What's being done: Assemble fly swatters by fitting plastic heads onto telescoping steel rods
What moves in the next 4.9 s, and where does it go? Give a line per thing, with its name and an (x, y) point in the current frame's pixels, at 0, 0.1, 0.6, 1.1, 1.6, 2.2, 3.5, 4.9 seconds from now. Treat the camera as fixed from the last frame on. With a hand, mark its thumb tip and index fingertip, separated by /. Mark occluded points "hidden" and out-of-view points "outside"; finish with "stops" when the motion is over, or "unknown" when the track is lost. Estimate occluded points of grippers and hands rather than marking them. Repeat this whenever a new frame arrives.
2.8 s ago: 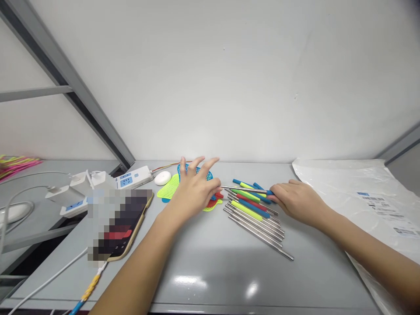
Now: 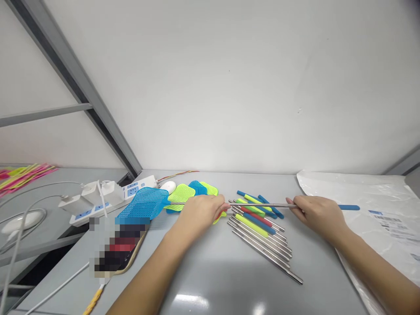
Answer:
blue telescoping fly swatter: (240, 205) (240, 204) (217, 208) (225, 204) (229, 210) (213, 206) (286, 217) (284, 211)
left hand: (229, 206)/(218, 211) (227, 203)/(217, 208) (249, 209)/(242, 215) (239, 204)/(234, 208) (259, 213)/(262, 216) (258, 208)/(255, 210) (245, 226)/(250, 215) (168, 202)/(168, 189)
right hand: (290, 202)/(303, 212) (291, 201)/(305, 211) (277, 207)/(288, 217) (306, 194)/(321, 207) (276, 209)/(285, 222) (281, 203)/(291, 213) (287, 213)/(301, 221) (294, 209)/(299, 208)

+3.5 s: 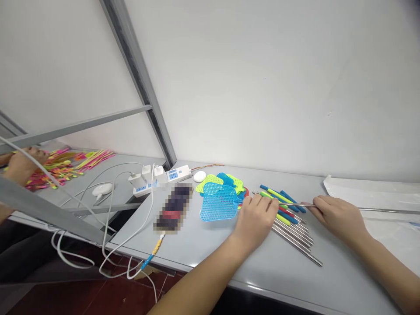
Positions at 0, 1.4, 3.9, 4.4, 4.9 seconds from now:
left hand: (271, 207)/(276, 200) (211, 181)/(208, 172) (244, 194)/(238, 195) (242, 198)/(237, 197) (224, 179)/(220, 169)
right hand: (309, 204)/(322, 213) (317, 201)/(322, 201) unknown

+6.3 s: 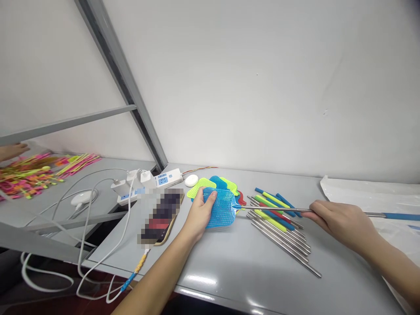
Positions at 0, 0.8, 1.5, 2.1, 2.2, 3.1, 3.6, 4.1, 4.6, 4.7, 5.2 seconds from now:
blue telescoping fly swatter: (310, 211) (300, 211) (275, 210) (262, 206) (254, 202) (225, 193) (229, 192) (226, 190) (226, 187) (225, 186) (230, 191)
left hand: (216, 192)/(216, 189) (218, 190)/(228, 187) (227, 193)/(236, 191) (240, 196)/(249, 194) (232, 192)/(241, 191) (224, 180)/(231, 180) (226, 181)/(227, 184) (229, 181)/(231, 187) (228, 179)/(235, 189) (226, 176)/(232, 186) (234, 177)/(236, 198)
right hand: (306, 215)/(322, 219) (296, 215)/(309, 221) (260, 211)/(266, 212) (273, 216)/(278, 217) (277, 215)/(282, 216) (268, 209)/(260, 203) (269, 227)/(261, 230) (272, 223)/(286, 235) (269, 226)/(281, 237) (264, 227)/(276, 238) (259, 226)/(267, 243)

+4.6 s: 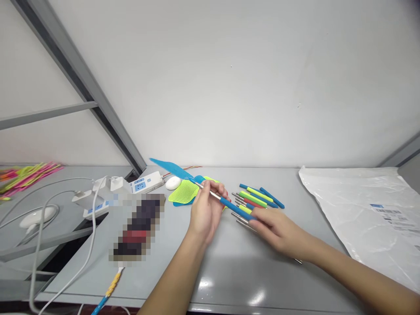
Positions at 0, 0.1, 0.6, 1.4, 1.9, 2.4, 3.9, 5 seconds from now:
blue telescoping fly swatter: (205, 189) (204, 188) (210, 193) (258, 183) (261, 183) (247, 183) (249, 242) (245, 233)
left hand: (207, 180)/(215, 190) (205, 177)/(212, 188) (212, 178)/(217, 200) (247, 237)/(254, 254) (241, 235)/(242, 257) (213, 230)/(198, 254) (203, 209)/(228, 236) (198, 175)/(210, 186)
right hand: (252, 224)/(263, 234) (247, 227)/(259, 236) (241, 227)/(250, 243) (251, 202)/(247, 206) (251, 200)/(246, 203) (265, 217)/(267, 212) (247, 244)/(245, 253) (231, 219)/(239, 237)

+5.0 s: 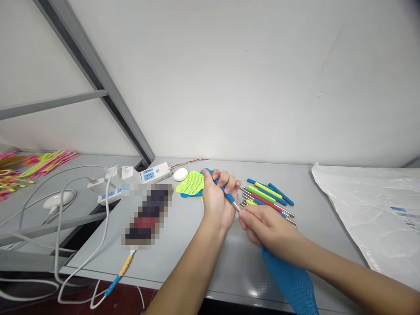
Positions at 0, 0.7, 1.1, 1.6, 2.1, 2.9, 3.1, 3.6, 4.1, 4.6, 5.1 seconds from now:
blue telescoping fly swatter: (253, 227) (288, 218) (294, 179) (258, 168) stops
blue handle grip: (281, 194) (281, 194) (281, 194) (281, 194) (281, 194) (281, 190) (273, 186) (264, 181) (269, 173) (272, 220) (275, 234)
telescoping steel rod: (275, 236) (275, 236) (275, 236) (275, 236) (275, 236) (275, 236) (281, 234) (282, 222) (282, 224) (282, 224) (277, 224)
bunch of steel rods and colored grips: (266, 203) (266, 203) (266, 203) (266, 203) (266, 203) (272, 211) (273, 209) (269, 202) (268, 202) (261, 200) (261, 200)
left hand: (205, 166)/(218, 178) (228, 165)/(239, 176) (260, 164)/(254, 176) (230, 164)/(226, 167) (232, 166)/(226, 168) (281, 246)/(286, 203) (285, 241)/(284, 203) (289, 226)/(279, 194) (287, 230)/(276, 195) (239, 214)/(240, 206) (265, 222)/(262, 222)
right hand: (239, 213)/(247, 231) (263, 198)/(278, 217) (287, 178)/(289, 185) (267, 175)/(266, 166) (267, 175)/(264, 166) (282, 191)/(277, 187) (274, 187)/(267, 183) (265, 179)/(261, 181) (272, 174)/(272, 174) (271, 223)/(275, 230) (271, 238)/(269, 237)

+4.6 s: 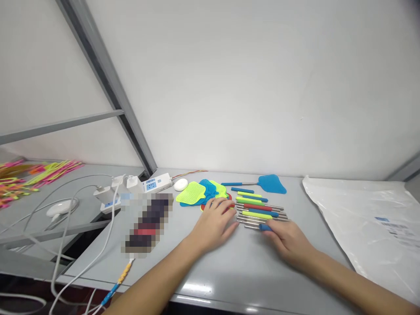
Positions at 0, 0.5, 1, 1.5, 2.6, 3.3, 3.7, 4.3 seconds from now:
blue handle grip: (266, 227) (270, 241) (273, 242) hidden (286, 206) (275, 206) (270, 208) (267, 213)
telescoping steel rod: (257, 228) (272, 232) (259, 239) (249, 202) (256, 221) (251, 210) (247, 211) (244, 210)
left hand: (236, 221)/(237, 214) (260, 230)/(257, 230) (253, 235)/(249, 234) (224, 193)/(224, 208) (244, 226)/(249, 227) (238, 216)/(240, 214) (233, 214)/(237, 213) (241, 215)/(239, 212)
right hand: (265, 230)/(269, 238) (265, 245)/(264, 244) (268, 250)/(273, 242) unknown

